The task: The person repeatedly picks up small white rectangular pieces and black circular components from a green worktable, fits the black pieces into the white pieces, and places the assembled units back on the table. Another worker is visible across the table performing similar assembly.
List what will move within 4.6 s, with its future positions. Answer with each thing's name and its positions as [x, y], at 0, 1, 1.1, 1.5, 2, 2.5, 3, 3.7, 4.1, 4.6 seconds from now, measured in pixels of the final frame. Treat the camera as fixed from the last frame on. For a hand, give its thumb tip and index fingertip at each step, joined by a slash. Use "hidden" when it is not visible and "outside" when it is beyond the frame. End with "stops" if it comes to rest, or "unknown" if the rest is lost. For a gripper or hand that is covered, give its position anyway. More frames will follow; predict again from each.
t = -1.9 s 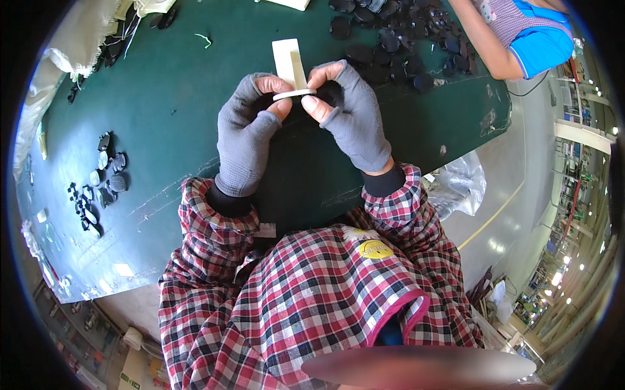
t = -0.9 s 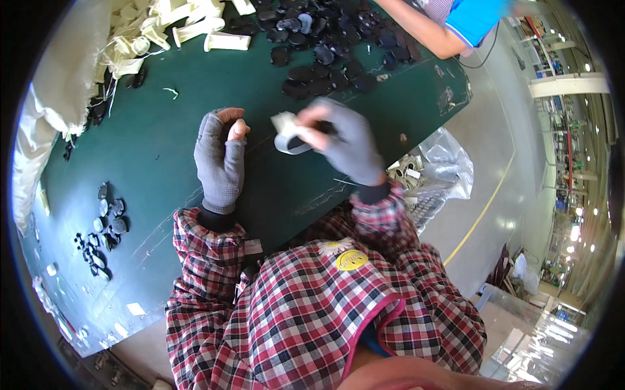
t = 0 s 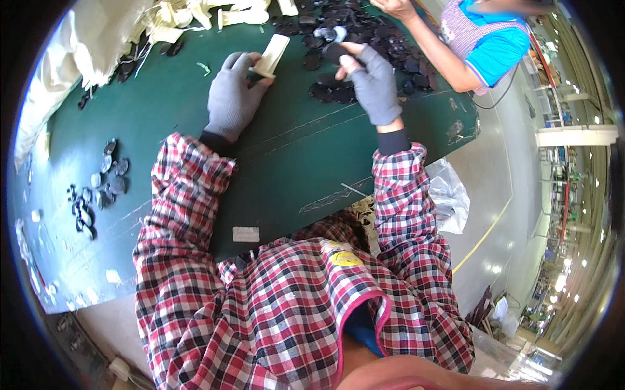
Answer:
white flanged plastic piece: [271, 56] [281, 62] [282, 61] [284, 60] [282, 63] [301, 56] [291, 51] [291, 70] stops
black oval pad: [335, 53] [289, 74] [290, 74] [289, 80] [288, 87] [294, 77] [288, 74] [288, 90] [288, 82] [294, 84]
left hand: [264, 79]/[259, 60] [284, 77]/[283, 69] [284, 78]/[283, 70] [284, 82]/[282, 75] [277, 85]/[279, 79] [268, 68]/[266, 47] [273, 72]/[282, 63] [282, 83]/[283, 77] [283, 77]/[285, 73] [273, 71]/[279, 57]
right hand: [341, 58]/[338, 48] [299, 76]/[300, 66] [299, 76]/[300, 65] [293, 76]/[296, 75] [285, 88]/[284, 65] [291, 80]/[297, 62] [296, 76]/[303, 66] [294, 81]/[295, 77] [298, 74]/[297, 72] [296, 82]/[301, 67]

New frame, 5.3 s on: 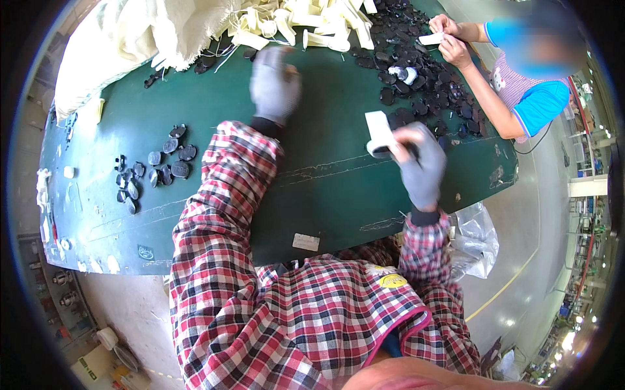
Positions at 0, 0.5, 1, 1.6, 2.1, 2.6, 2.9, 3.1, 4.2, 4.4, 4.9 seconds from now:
white flanged plastic piece: [250, 40] [284, 60] [321, 86] [372, 101] [367, 87] [350, 87] [349, 82] [353, 83] [354, 95] stops
black oval pad: hidden hidden hidden [420, 127] [402, 119] [382, 110] [371, 106] [365, 101] [355, 106] stops
left hand: [288, 69]/[291, 50] [310, 69]/[301, 52] [288, 82]/[309, 65] [342, 104]/[354, 91] [340, 101]/[347, 79] [334, 98]/[335, 83] [339, 98]/[336, 90] [345, 102]/[344, 95] [349, 108]/[348, 101] stops
right hand: [391, 143]/[398, 137] [469, 194]/[472, 195] [411, 104]/[408, 97] [411, 136]/[420, 120] [375, 88]/[372, 80] [360, 110]/[359, 101] [377, 101]/[373, 97] [372, 104]/[368, 90] [360, 109]/[366, 96] [362, 109]/[364, 99] [361, 112]/[362, 104]

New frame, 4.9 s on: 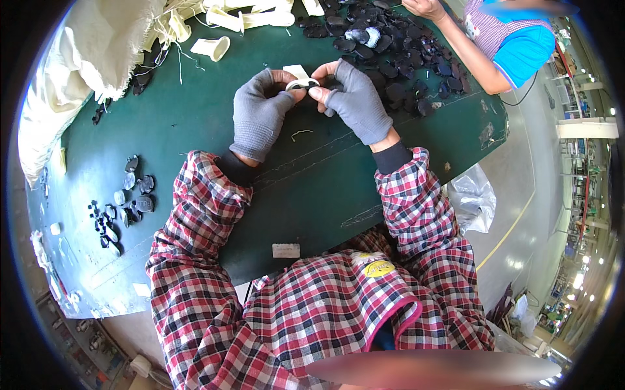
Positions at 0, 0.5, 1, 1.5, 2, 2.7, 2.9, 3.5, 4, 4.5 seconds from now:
white flanged plastic piece: [298, 75] [297, 75] [314, 64] [298, 62] [298, 69] [299, 72] [302, 68] hidden hidden hidden
white flanged plastic piece: [210, 48] [210, 48] [210, 48] [210, 48] [210, 48] [210, 48] [210, 48] [237, 47] [306, 78] [300, 73]
left hand: [298, 91]/[295, 84] [294, 87]/[291, 83] [280, 75]/[284, 62] [291, 85]/[295, 76] [295, 84]/[296, 78] [291, 77]/[293, 77] [293, 74]/[293, 75] [236, 52]/[231, 36] [292, 92]/[297, 81] [296, 84]/[299, 74]
right hand: [314, 89]/[314, 79] [307, 86]/[307, 83] [314, 83]/[316, 64] [310, 82]/[312, 74] [313, 85]/[314, 80] [308, 77]/[308, 72] [310, 75]/[311, 71] [449, 150]/[450, 149] [346, 65]/[351, 59] [331, 70]/[325, 67]

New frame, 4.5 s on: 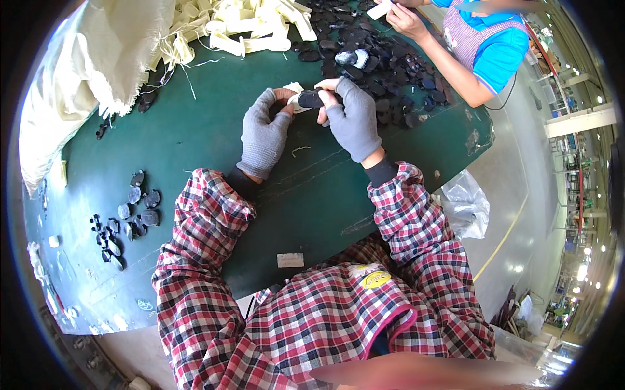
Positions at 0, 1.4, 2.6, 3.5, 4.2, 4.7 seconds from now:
white flanged plastic piece: [295, 96] [293, 95] [289, 98] [301, 91] [288, 85] [288, 97]
black oval pad: [311, 99] [299, 109] [298, 113] [304, 104] [294, 112] [292, 117]
left hand: [291, 106]/[293, 97] [292, 112]/[290, 106] [288, 121]/[287, 107] [277, 105]/[283, 93] [284, 115]/[287, 106] [285, 114]/[285, 109]
right hand: [323, 92]/[317, 89] [306, 108]/[309, 97] [308, 112]/[311, 109] [306, 103]/[308, 93] [301, 110]/[305, 103] [297, 112]/[301, 106]

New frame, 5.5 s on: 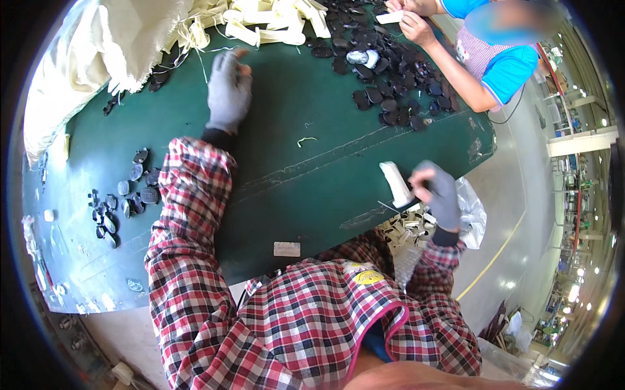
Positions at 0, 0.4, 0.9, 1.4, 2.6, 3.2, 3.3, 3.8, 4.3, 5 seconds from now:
white flanged plastic piece: [242, 34] [289, 43] [317, 83] [319, 84] [315, 90] [312, 85] [297, 71] [307, 74] [315, 72] [317, 72]
black oval pad: hidden hidden [318, 102] [328, 98] hidden hidden [114, 152] stops
left hand: [246, 70]/[247, 52] [276, 56]/[275, 41] [304, 98]/[305, 90] [309, 103]/[315, 92] [304, 103]/[309, 91] [305, 95]/[306, 82] [290, 76]/[290, 69] [293, 85]/[295, 77] [305, 90]/[308, 78] [309, 92]/[305, 87]
right hand: [414, 191]/[415, 183] [387, 129]/[391, 118] [330, 96]/[324, 92] [334, 101]/[338, 85] [341, 97]/[349, 91] [331, 61]/[329, 55] [401, 66]/[401, 63] [371, 64]/[372, 58] [329, 87]/[333, 81] [323, 84]/[321, 81]

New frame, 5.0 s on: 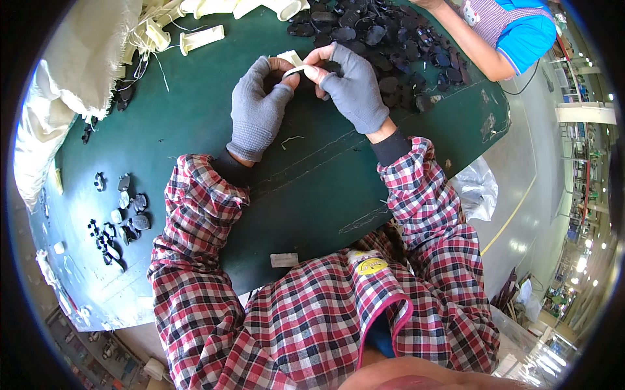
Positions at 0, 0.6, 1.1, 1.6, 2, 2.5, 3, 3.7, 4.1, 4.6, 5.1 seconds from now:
white flanged plastic piece: [293, 63] [304, 55] [292, 50] [295, 58] [297, 69] [293, 71] [403, 160] hidden hidden hidden hidden
black oval pad: [298, 76] [306, 70] [301, 73] [301, 78] [299, 86] [295, 80] [415, 171] hidden hidden hidden hidden
white flanged plastic piece: [201, 39] [201, 39] [201, 39] [201, 39] [201, 39] [201, 39] [211, 35] [281, 79] [286, 77] [285, 70] [282, 75]
black oval pad: hidden hidden hidden hidden hidden hidden hidden [360, 58] [354, 44] [297, 83] [291, 85]
left hand: [294, 79]/[289, 73] [271, 66]/[276, 54] [286, 75]/[292, 66] [291, 75]/[294, 70] [290, 81]/[294, 76] [287, 68]/[288, 67] [198, 49]/[198, 27] [279, 102]/[271, 77] [281, 89]/[277, 81] stops
right hand: [309, 68]/[307, 64] [307, 72]/[309, 51] [305, 79]/[307, 65] [308, 73]/[311, 61] [305, 79]/[303, 73] [304, 73]/[299, 68] [424, 165]/[421, 157] [355, 65]/[364, 54] [348, 45]/[359, 36] [307, 77]/[308, 68] [299, 82]/[296, 74]

